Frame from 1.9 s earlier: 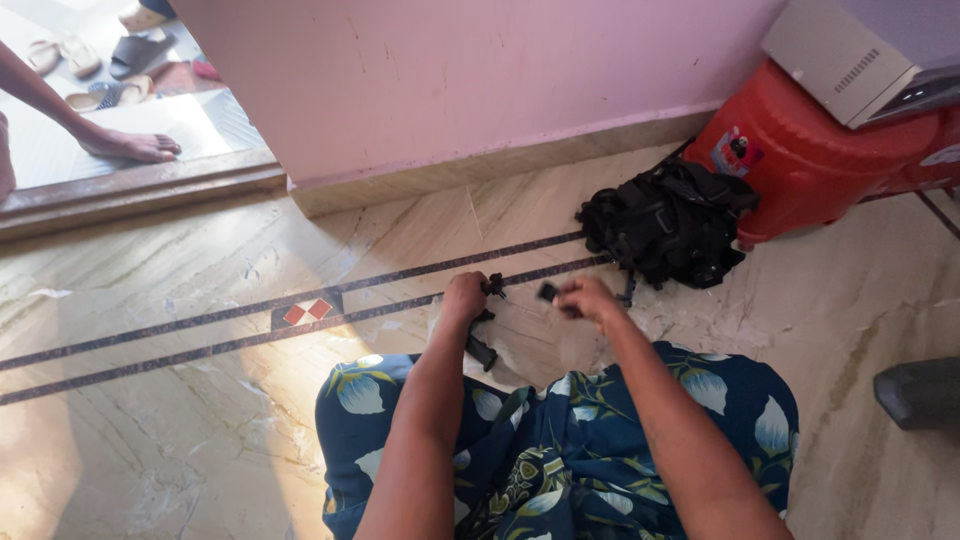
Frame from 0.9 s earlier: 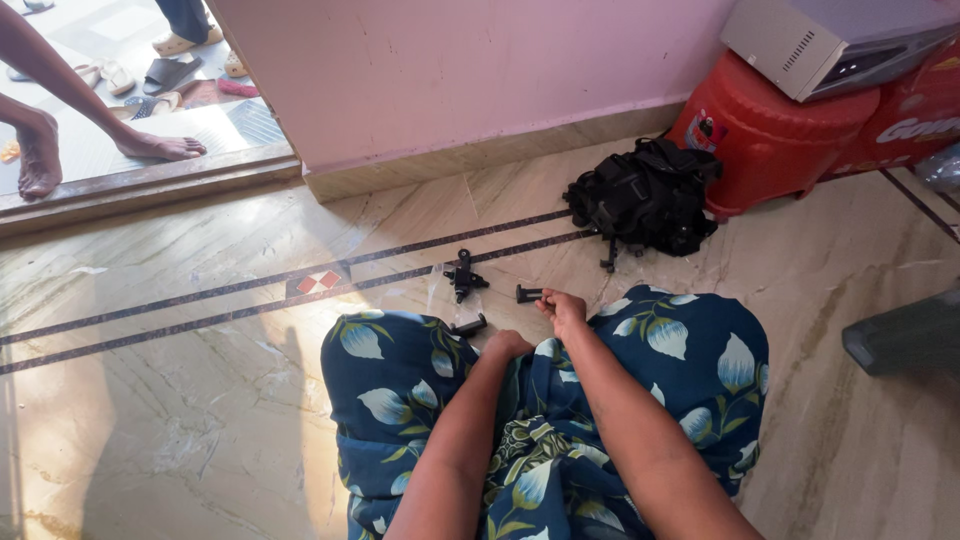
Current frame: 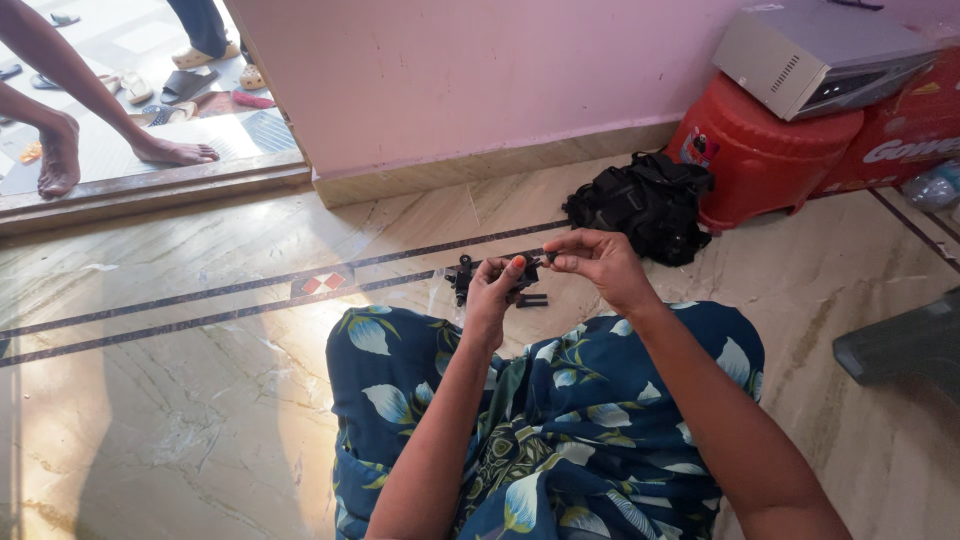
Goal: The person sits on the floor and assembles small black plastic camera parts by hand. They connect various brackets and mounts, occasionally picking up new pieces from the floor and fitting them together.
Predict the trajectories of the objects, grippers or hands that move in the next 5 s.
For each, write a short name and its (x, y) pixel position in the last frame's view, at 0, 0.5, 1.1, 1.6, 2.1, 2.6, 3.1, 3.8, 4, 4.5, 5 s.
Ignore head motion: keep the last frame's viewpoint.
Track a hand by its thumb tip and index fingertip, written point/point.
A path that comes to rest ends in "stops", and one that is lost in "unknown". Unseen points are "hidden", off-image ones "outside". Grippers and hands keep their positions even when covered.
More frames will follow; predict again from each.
black phone clamp: (518, 273) (525, 259) (473, 208) (490, 229) (501, 238) (497, 240) (426, 243) (466, 247) (465, 239) (422, 242) (423, 241)
black two-pronged bracket: (531, 300) hidden hidden hidden hidden hidden (520, 293) (498, 273) (485, 257) (429, 254) (431, 252)
black L-shaped bracket: (463, 319) (463, 319) (463, 319) (463, 319) (463, 319) (463, 319) (463, 319) (463, 318) (463, 317) (464, 317) (473, 231)
left hand: (515, 260)/(515, 267) (504, 254)/(529, 259) (458, 208)/(492, 201) (489, 234)/(496, 228) (496, 236)/(511, 242) (492, 238)/(509, 246) (418, 235)/(425, 234) (489, 241)/(481, 234) (490, 234)/(481, 227) (416, 229)/(425, 227) (446, 239)/(441, 230)
right hand: (557, 261)/(550, 246) (544, 247)/(533, 233) (524, 234)/(516, 222) (529, 229)/(533, 241) (517, 251)/(528, 267) (516, 244)/(506, 255) (518, 284)/(522, 273) (517, 267)/(509, 262) (505, 256)/(497, 253) (474, 325)/(468, 313) (491, 239)/(482, 236)

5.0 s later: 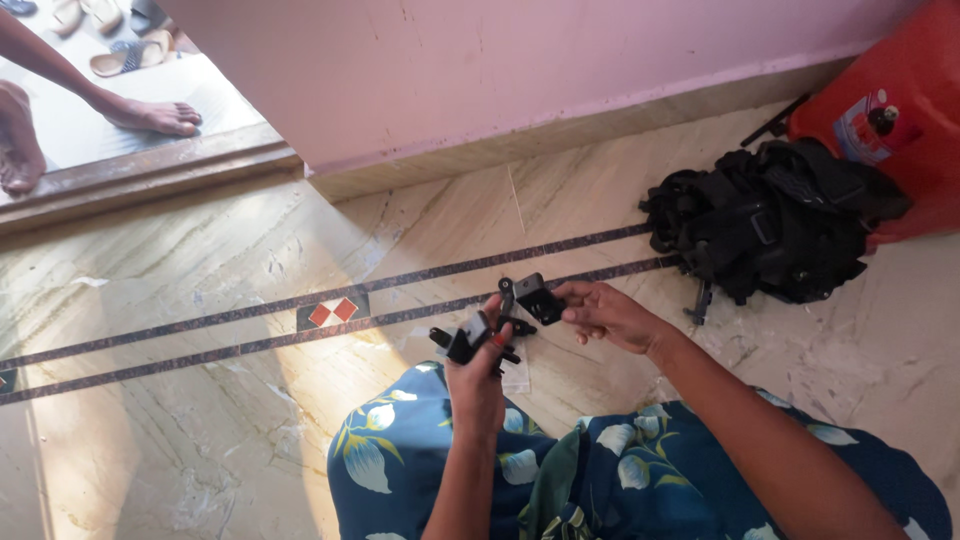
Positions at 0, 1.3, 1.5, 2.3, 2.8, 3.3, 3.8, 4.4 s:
black phone clamp: (465, 347) (487, 393) (484, 395) (499, 386) (499, 355) (502, 357) (503, 368) (492, 360)
black two-pronged bracket: (477, 328) (513, 365) (516, 374) (525, 363) (534, 355) (543, 349) (552, 343) (586, 353)
black L-shaped bracket: (537, 299) (535, 327) (544, 339) (539, 339) (528, 324) (602, 295) (581, 299) (583, 313)
left hand: (499, 339)/(490, 320) (551, 358)/(521, 359) (560, 377)/(523, 358) (549, 357)/(525, 348) (537, 352)/(520, 333) (528, 349)/(529, 305) (541, 365)/(522, 306) (491, 339)/(505, 307)
right hand: (565, 315)/(549, 301) (556, 352)/(565, 334) (568, 359)/(569, 339) (591, 322)/(584, 301) (567, 331)/(561, 294) (584, 311)/(585, 300) (554, 339)/(562, 306) (571, 356)/(567, 330)

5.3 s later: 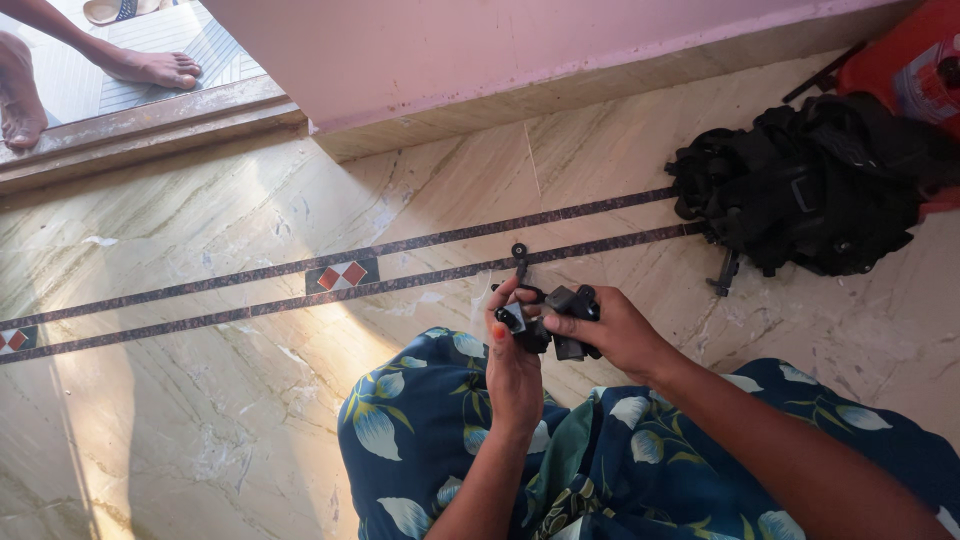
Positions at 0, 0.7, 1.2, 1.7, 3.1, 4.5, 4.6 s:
black phone clamp: (522, 327) (552, 262) (548, 279) (542, 273) stops
black two-pronged bracket: (570, 342) (584, 293) (581, 303) (600, 295) stops
black L-shaped bracket: (571, 305) (597, 252) (588, 271) (563, 251) (568, 263) stops
left hand: (493, 327)/(507, 281) (478, 303)/(461, 280) (478, 306)/(472, 281) (485, 302)/(477, 276) (449, 299)/(456, 292) (532, 291)/(517, 260) (529, 290)/(518, 264)
right hand: (546, 322)/(546, 318) (573, 265)/(573, 270) (569, 279)/(570, 282) (585, 267)/(578, 248) (521, 298)/(524, 283) (574, 287)/(575, 314) (577, 290)/(579, 317)

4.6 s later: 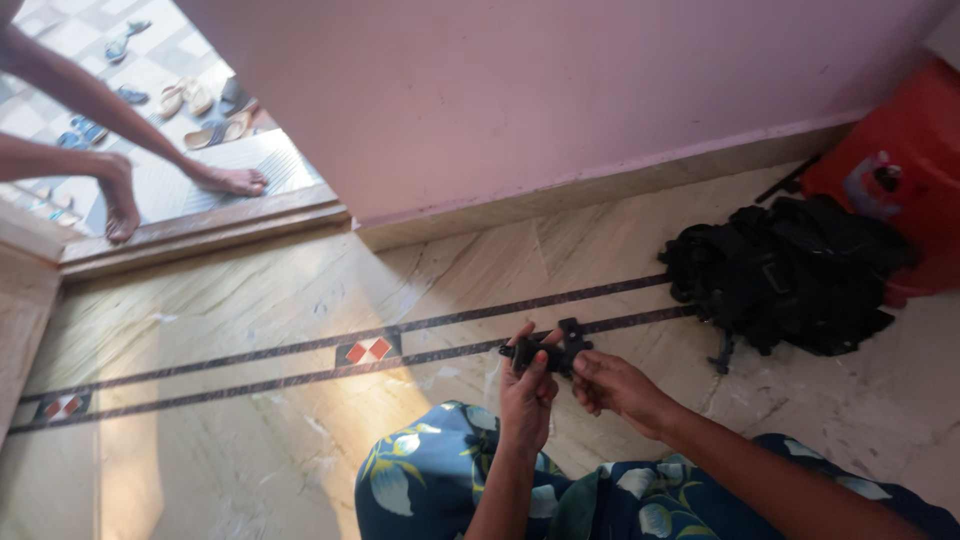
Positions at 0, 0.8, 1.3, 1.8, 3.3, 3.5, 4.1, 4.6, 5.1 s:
black phone clamp: (540, 355) (546, 360) (549, 361) (549, 370) (543, 366) (559, 373) (550, 373) stops
small round black mount adapter: hidden hidden hidden hidden (597, 367) (594, 366) (588, 367) (614, 355) (586, 377)
left hand: (538, 354)/(529, 331) (550, 354)/(550, 353) (555, 359)/(554, 348) (568, 369)/(561, 358) (549, 363)/(555, 355) (572, 370)/(567, 358) (572, 370)/(577, 369) (576, 373)/(581, 366) (577, 376)/(577, 364)
right hand: (581, 357)/(582, 383) (577, 369)/(588, 401) (587, 354)/(567, 383) (575, 378)/(579, 394) (592, 388)/(594, 360) (592, 384)/(591, 352) (622, 360)/(607, 345) (619, 364)/(609, 342) (600, 382)/(589, 362)

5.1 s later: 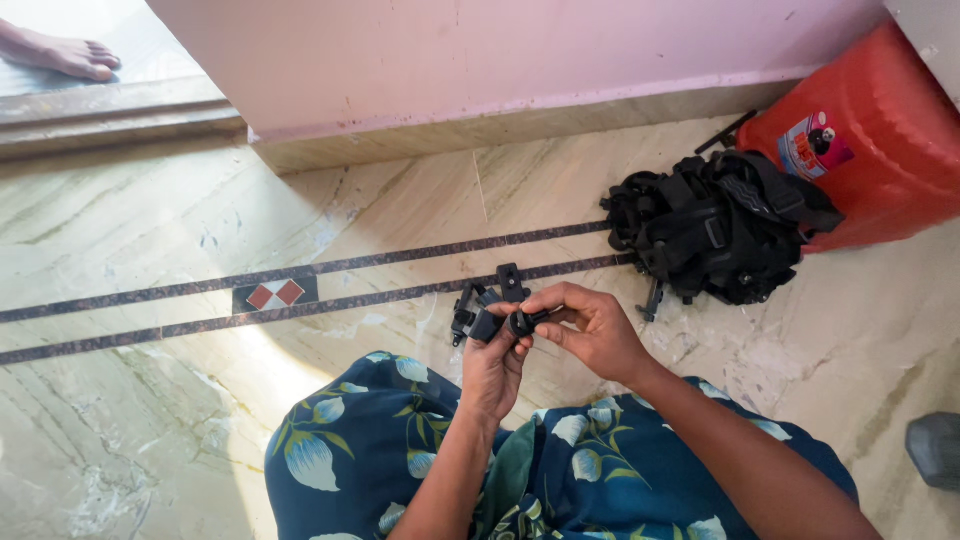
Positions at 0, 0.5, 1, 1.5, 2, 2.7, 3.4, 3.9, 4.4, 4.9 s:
black phone clamp: (489, 326) (493, 329) (496, 342) (496, 334) (482, 327) (505, 345) (498, 336) (501, 335) (485, 325) (485, 324)
small round black mount adapter: (523, 322) (533, 312) (542, 319) (539, 315) (534, 310) (549, 324) (534, 324) (536, 319) (516, 312) (523, 317)
left hand: (513, 322)/(513, 308) (522, 324)/(521, 302) (536, 334)/(530, 307) (523, 332)/(525, 302) (518, 326)/(519, 300) (545, 344)/(537, 311) (550, 338)/(520, 304) (542, 345)/(517, 302) (522, 329)/(506, 304) (512, 327)/(510, 308)
right hand: (540, 328)/(530, 308) (550, 324)/(541, 305) (558, 326)/(553, 310) (552, 328)/(553, 306) (551, 321)/(548, 302) (562, 298)/(548, 307) (553, 328)/(547, 312) (554, 322)/(541, 319) (537, 324)/(529, 311) (531, 332)/(533, 309)

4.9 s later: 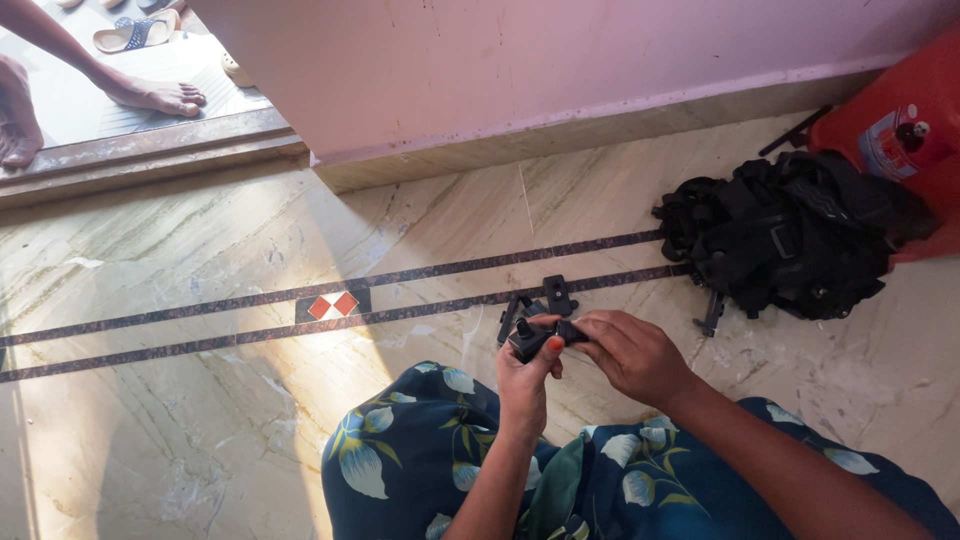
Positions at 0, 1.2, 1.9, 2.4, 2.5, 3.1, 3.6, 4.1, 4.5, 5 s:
black phone clamp: (530, 339) (472, 341) (443, 335) (538, 352) (540, 352) (524, 345) (526, 345) (530, 344) (534, 345) (533, 352)
small round black mount adapter: (569, 332) (700, 251) (611, 277) (578, 330) (576, 331) (558, 335) (560, 337) (565, 339) (584, 337) (556, 359)
left hand: (557, 342)/(555, 323) (465, 331)/(488, 293) (434, 331)/(463, 298) (573, 345)/(565, 311) (577, 343)/(571, 316) (545, 335)/(548, 322) (541, 328)/(553, 322) (552, 337)/(561, 330) (512, 330)/(542, 338) (507, 334)/(537, 336)
right hand: (576, 347)/(578, 324) (730, 253)/(696, 274) (635, 279)/(614, 299) (597, 317)/(597, 342) (592, 322)/(594, 349) (576, 333)/(572, 331) (571, 350)/(570, 324) (579, 349)/(574, 332) (593, 349)/(589, 326) (571, 376)/(565, 356)

